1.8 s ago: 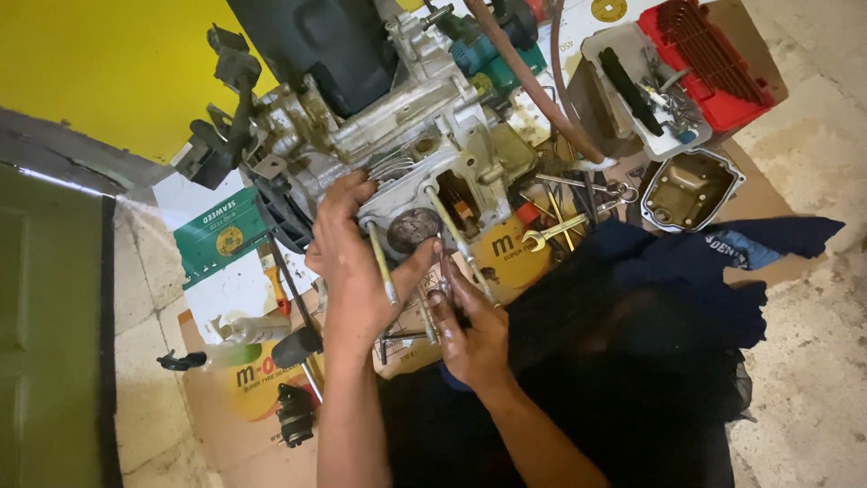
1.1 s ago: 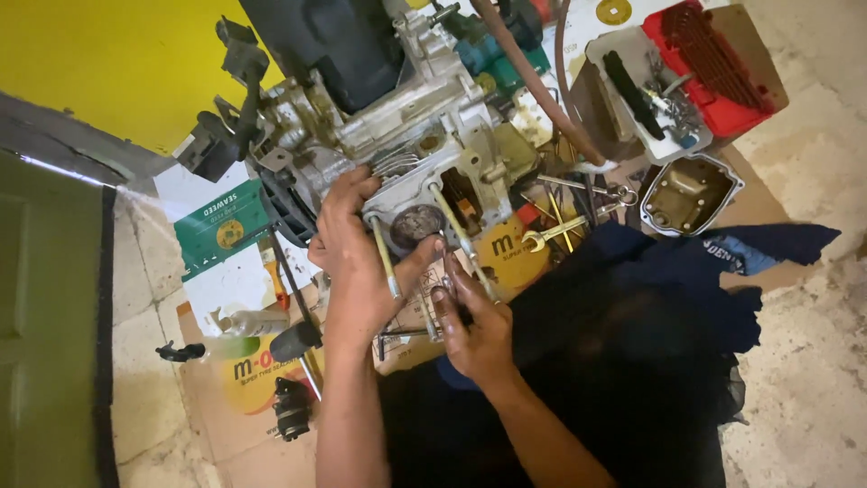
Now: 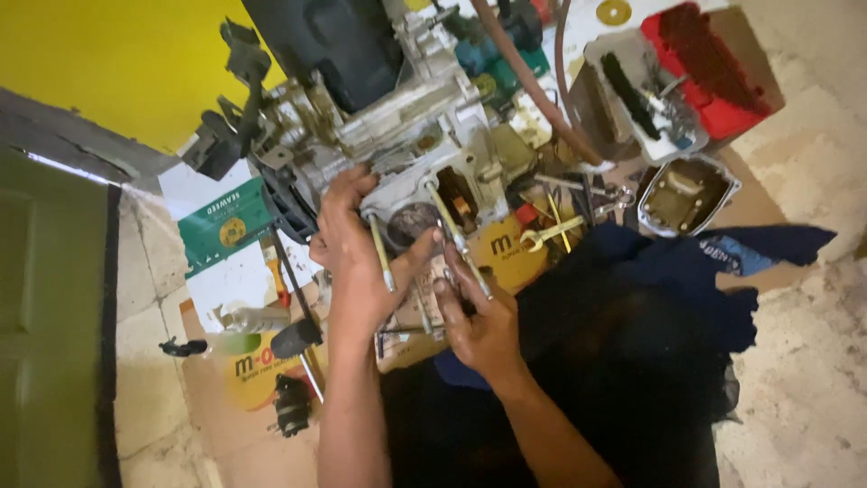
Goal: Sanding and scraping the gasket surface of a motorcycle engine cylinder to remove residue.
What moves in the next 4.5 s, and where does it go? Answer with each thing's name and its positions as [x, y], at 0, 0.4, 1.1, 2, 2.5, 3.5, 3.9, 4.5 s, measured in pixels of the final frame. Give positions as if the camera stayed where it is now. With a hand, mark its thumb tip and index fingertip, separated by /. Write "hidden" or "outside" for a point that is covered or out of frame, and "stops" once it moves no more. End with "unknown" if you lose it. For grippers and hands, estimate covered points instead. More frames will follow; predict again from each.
thin metal scraper blade: [447, 258] [444, 256] [442, 259] [443, 254] [443, 258] [442, 249] [441, 245] [436, 242]
left hand: [438, 237]/[371, 181] [436, 230]/[371, 178] [434, 241]/[370, 180] [433, 234]/[368, 184] [433, 235]/[367, 185] [430, 222]/[369, 180] stops
right hand: [438, 278]/[447, 241] [439, 275]/[451, 241] [434, 287]/[442, 253] [436, 267]/[428, 266] [440, 280]/[447, 253] [432, 258]/[429, 259] [440, 265]/[436, 252] [434, 265]/[427, 259]

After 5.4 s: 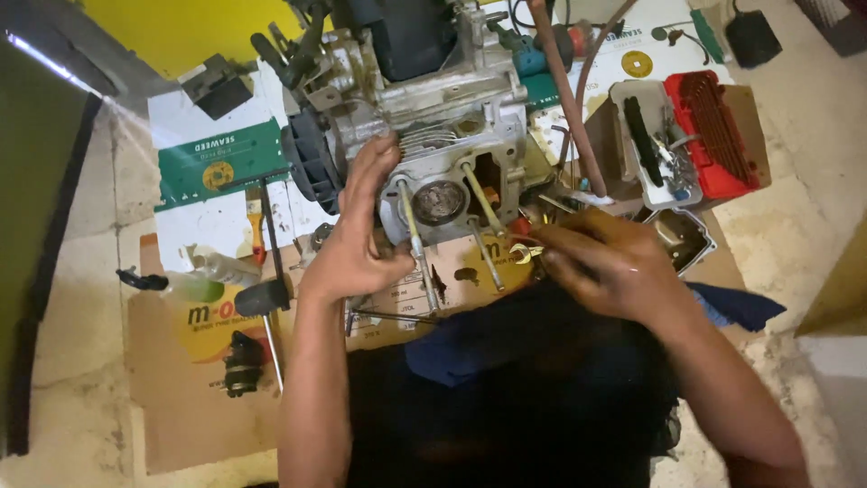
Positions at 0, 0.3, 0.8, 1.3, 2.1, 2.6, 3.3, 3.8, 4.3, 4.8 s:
thin metal scraper blade: [523, 240] [480, 225] [475, 211] [476, 208] [474, 214] [459, 218] [463, 212] [471, 216] [478, 197] [473, 204]
left hand: [404, 249]/[400, 146] [424, 236]/[396, 151] [413, 230]/[397, 149] [409, 225]/[395, 152] [424, 223]/[397, 156] [415, 220]/[398, 151] [420, 217]/[396, 155] [416, 225]/[395, 153] [417, 216]/[395, 159] [408, 225]/[394, 161]
right hand: [551, 252]/[536, 234] [510, 252]/[496, 232] [509, 231]/[509, 221] [514, 227]/[505, 217] [510, 224]/[502, 215] [494, 234]/[472, 219] [504, 226]/[489, 221] [507, 237]/[490, 218] [516, 194]/[492, 184] [523, 217]/[498, 198]

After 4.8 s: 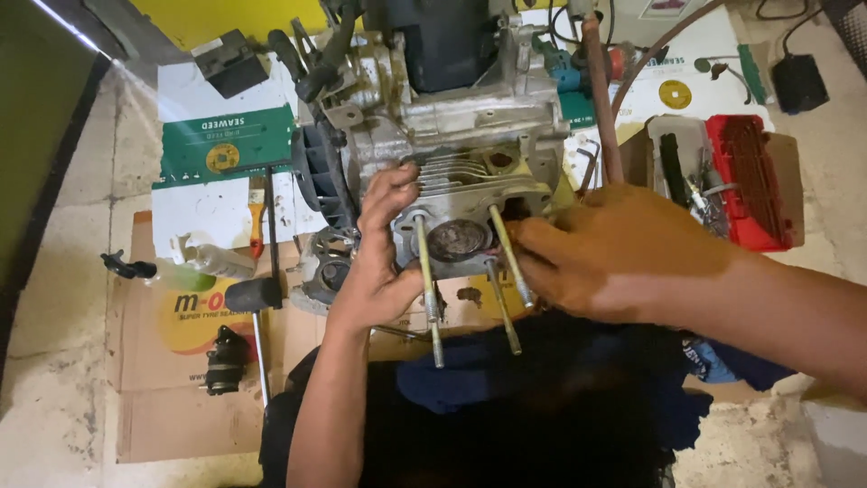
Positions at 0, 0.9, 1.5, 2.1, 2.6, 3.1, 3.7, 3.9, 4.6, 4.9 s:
thin metal scraper blade: [496, 251] [493, 251] [487, 254] [488, 255] [488, 256] [486, 256] [480, 257] [480, 257] [545, 274] hidden
left hand: [423, 273]/[415, 196] [425, 269]/[417, 191] [430, 264]/[417, 194] [427, 266]/[416, 188] [427, 256]/[415, 189] [430, 258]/[416, 190] [449, 265]/[417, 189] [448, 258]/[418, 188] [421, 257]/[417, 189] [419, 253]/[418, 186]
right hand: [550, 274]/[525, 250] [484, 257]/[527, 268] [539, 275]/[515, 256] [537, 275]/[528, 263] [534, 273]/[521, 264] [537, 276]/[524, 267] [519, 276]/[517, 270] [522, 272]/[511, 264] [566, 297]/[551, 271] [508, 321]/[507, 305]

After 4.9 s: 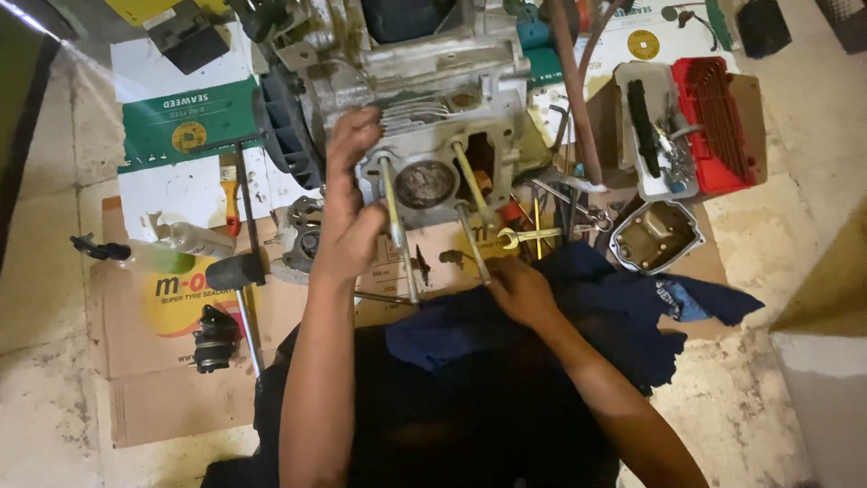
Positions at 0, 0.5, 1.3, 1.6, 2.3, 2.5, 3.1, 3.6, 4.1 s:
yellow utility knife: hidden hidden hidden hidden hidden [504, 276] [478, 217] [469, 213] [485, 216]
dark blue rag: [576, 298] [576, 298] [611, 311] [614, 320] [577, 321] stops
left hand: [385, 196]/[377, 125] [374, 214]/[372, 129] [380, 217]/[377, 131] [378, 210]/[378, 136] [383, 227]/[379, 132] [395, 206]/[378, 129] [430, 202]/[378, 127] [432, 192]/[376, 128] [430, 184]/[378, 123]
right hand: [488, 276]/[486, 261] [480, 280]/[481, 271] [538, 277]/[547, 275] [523, 311]/[535, 308] [492, 281]/[509, 281] [504, 275]/[501, 263] [497, 227]/[465, 207] [492, 226]/[441, 190] [485, 225]/[471, 200]

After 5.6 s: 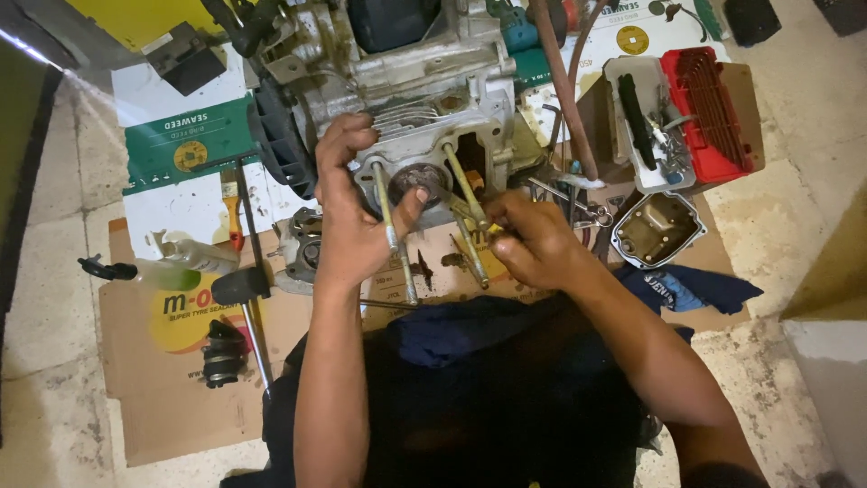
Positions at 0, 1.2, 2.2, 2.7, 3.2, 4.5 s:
yellow utility knife: [482, 221] [488, 215] [473, 210] [464, 205] [461, 203] [458, 201]
right hand: [488, 234]/[484, 221] [507, 226]/[483, 206] [494, 232]/[475, 215] [479, 228]/[474, 217] [473, 233]/[465, 213] [485, 231]/[460, 209]

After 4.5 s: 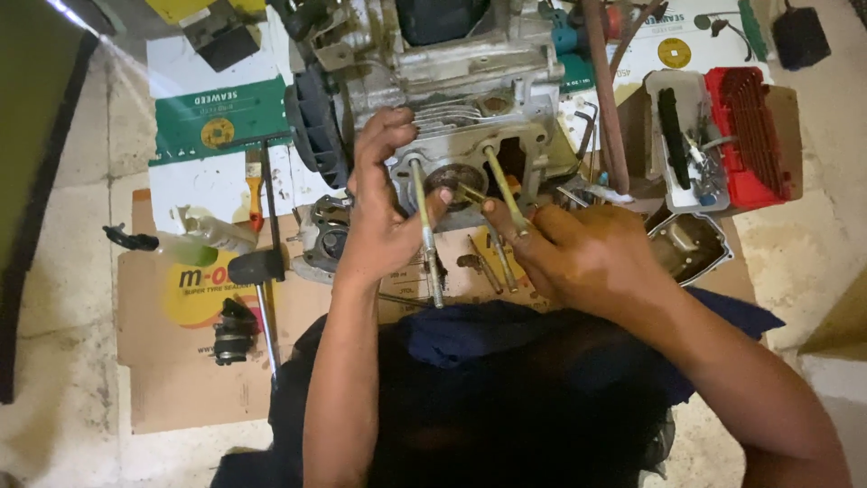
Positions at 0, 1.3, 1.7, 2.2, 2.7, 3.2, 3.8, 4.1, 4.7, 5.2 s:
yellow utility knife: [496, 207] [495, 184] [493, 189] [487, 196] [483, 198] stops
left hand: [446, 183]/[409, 125] [440, 191]/[411, 133] [402, 205]/[413, 134] [451, 204]/[408, 129] [459, 197]/[411, 127] [459, 195]/[411, 124] [458, 197]/[410, 127] [457, 196]/[412, 126] stops
right hand: [520, 240]/[497, 216] [517, 195]/[485, 180] [514, 207]/[491, 182] [512, 219]/[484, 203] [507, 217]/[480, 203] [501, 211]/[488, 204] [500, 214]/[480, 202] [503, 213]/[484, 199] [502, 211]/[480, 206] [505, 208]/[488, 197]

